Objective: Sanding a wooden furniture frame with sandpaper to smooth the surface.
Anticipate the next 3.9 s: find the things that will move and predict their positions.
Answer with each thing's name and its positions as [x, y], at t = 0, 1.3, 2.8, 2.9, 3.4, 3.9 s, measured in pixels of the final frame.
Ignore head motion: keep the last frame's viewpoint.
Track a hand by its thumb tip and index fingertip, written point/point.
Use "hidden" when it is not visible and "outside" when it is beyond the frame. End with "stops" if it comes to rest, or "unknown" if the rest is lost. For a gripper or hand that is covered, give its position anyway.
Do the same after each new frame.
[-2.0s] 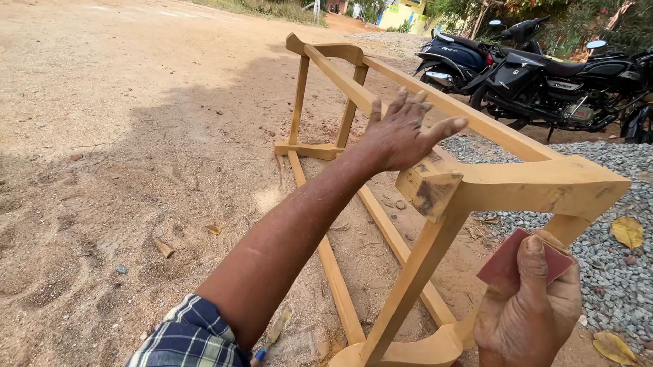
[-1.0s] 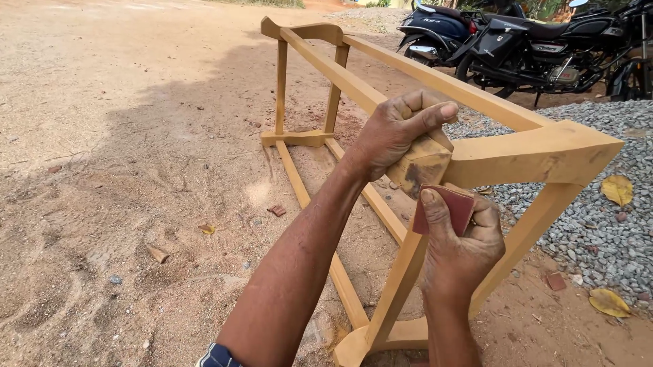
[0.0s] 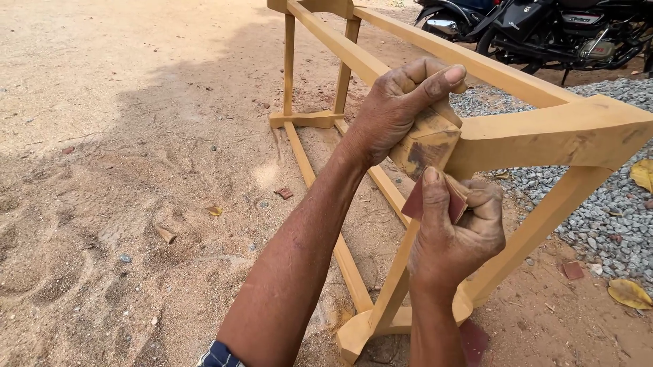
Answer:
folded reddish-brown sandpaper: [434, 199] [427, 189] [428, 167] [435, 151] [411, 189] [418, 151]
left hand: [451, 77]/[455, 87] [442, 62]/[449, 80] [436, 61]/[445, 80] [435, 63]/[446, 80] [438, 61]/[451, 76] [430, 64]/[448, 79]
right hand: [433, 174]/[443, 180] [433, 168]/[441, 175] [426, 140]/[444, 163] [440, 125]/[454, 152] [418, 173]/[427, 198] [411, 121]/[438, 153]

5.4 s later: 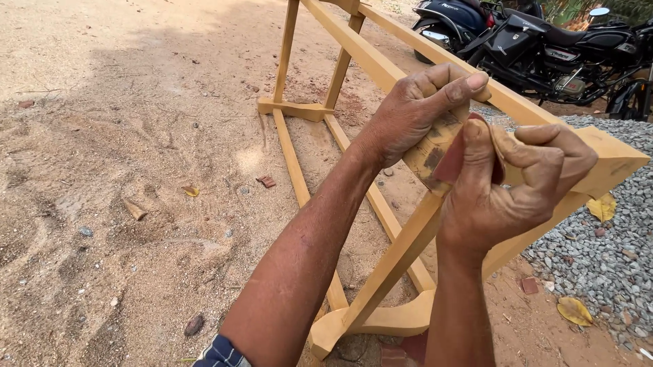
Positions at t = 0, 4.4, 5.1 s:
folded reddish-brown sandpaper: [469, 153] outside [484, 226]
left hand: [475, 82]/[481, 99] [470, 230]/[510, 150] [535, 175]/[522, 119]
right hand: [469, 124]/[486, 160] outside [470, 207]/[486, 206]

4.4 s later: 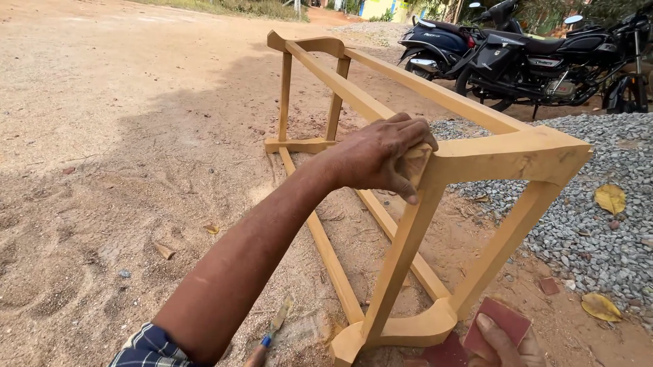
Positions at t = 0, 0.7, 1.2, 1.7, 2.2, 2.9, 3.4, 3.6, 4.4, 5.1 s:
folded reddish-brown sandpaper: [498, 328] [426, 201] [413, 203] [412, 189] [407, 202] [408, 201] [420, 181] [407, 198] [435, 164] [404, 204]
left hand: [415, 205]/[433, 142] [466, 160]/[458, 120] [459, 164]/[448, 125] [462, 154]/[456, 120] [458, 152]/[456, 116] [457, 152]/[456, 114] [457, 150]/[455, 113] [458, 147]/[455, 111] [458, 145]/[453, 110] [460, 141]/[453, 108]
right hand: [495, 352]/[499, 332] [413, 188]/[427, 186] [411, 185]/[421, 194] [413, 172]/[420, 182] [409, 184]/[414, 197] [408, 184]/[414, 194] [420, 162]/[424, 177] [406, 184]/[411, 191] [435, 146]/[445, 158] [403, 190]/[412, 196]

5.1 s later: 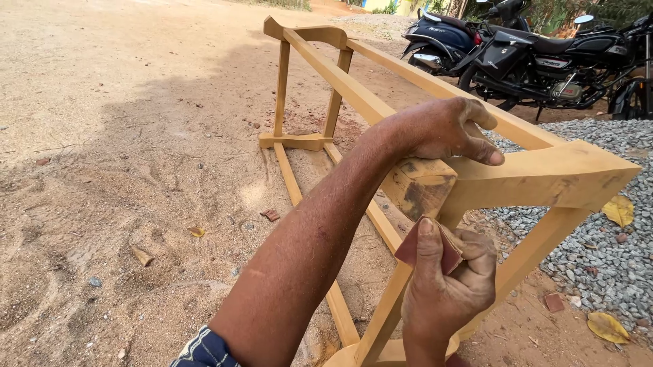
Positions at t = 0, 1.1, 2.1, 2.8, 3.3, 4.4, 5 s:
folded reddish-brown sandpaper: [428, 247] [415, 224] [432, 187] [424, 169] [402, 215] [401, 345] hidden
left hand: [501, 166]/[485, 121] [491, 160]/[484, 122] [478, 149]/[482, 120] [487, 146]/[484, 114] [486, 147]/[483, 114] [498, 131]/[492, 110] [454, 252]/[475, 158]
right hand: [428, 228]/[439, 236] [411, 208]/[434, 227] [426, 182]/[444, 197] [412, 149]/[436, 172] [400, 194]/[426, 213] [393, 340]/[405, 343] unknown

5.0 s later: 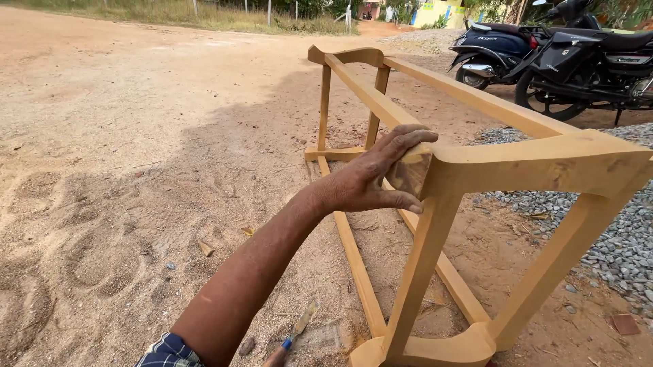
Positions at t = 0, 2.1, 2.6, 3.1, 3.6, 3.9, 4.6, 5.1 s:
folded reddish-brown sandpaper: hidden [472, 338] [461, 176] [434, 165] [430, 181] [434, 165] [433, 173] [433, 209]
left hand: [420, 215]/[434, 136] [469, 152]/[445, 140] [481, 159]/[469, 144] [479, 161]/[467, 139] [481, 145]/[458, 125] [485, 135]/[449, 120] [481, 126]/[442, 120] [482, 121]/[441, 115]

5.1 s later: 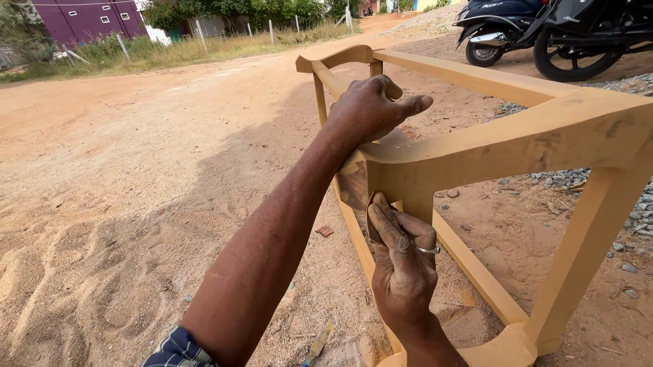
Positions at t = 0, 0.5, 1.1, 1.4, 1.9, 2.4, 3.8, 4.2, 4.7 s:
folded reddish-brown sandpaper: [372, 217] [366, 182] [364, 217] [370, 212] [379, 199] [387, 184] [365, 220] [408, 203] [417, 202]
left hand: [434, 104]/[397, 104] [431, 103]/[394, 104] [430, 103]/[394, 105] [433, 104]/[397, 104] [435, 109]/[398, 107] [436, 120]/[401, 103] [441, 116]/[408, 102] [441, 120]/[408, 102] [434, 120]/[405, 103]
right hand: [369, 226]/[374, 201] [361, 212]/[369, 176] [362, 232]/[370, 196] [363, 238]/[374, 203] [378, 222]/[385, 189] [382, 217]/[387, 182] [370, 241]/[379, 203] [414, 230]/[405, 191] [427, 219]/[432, 192]

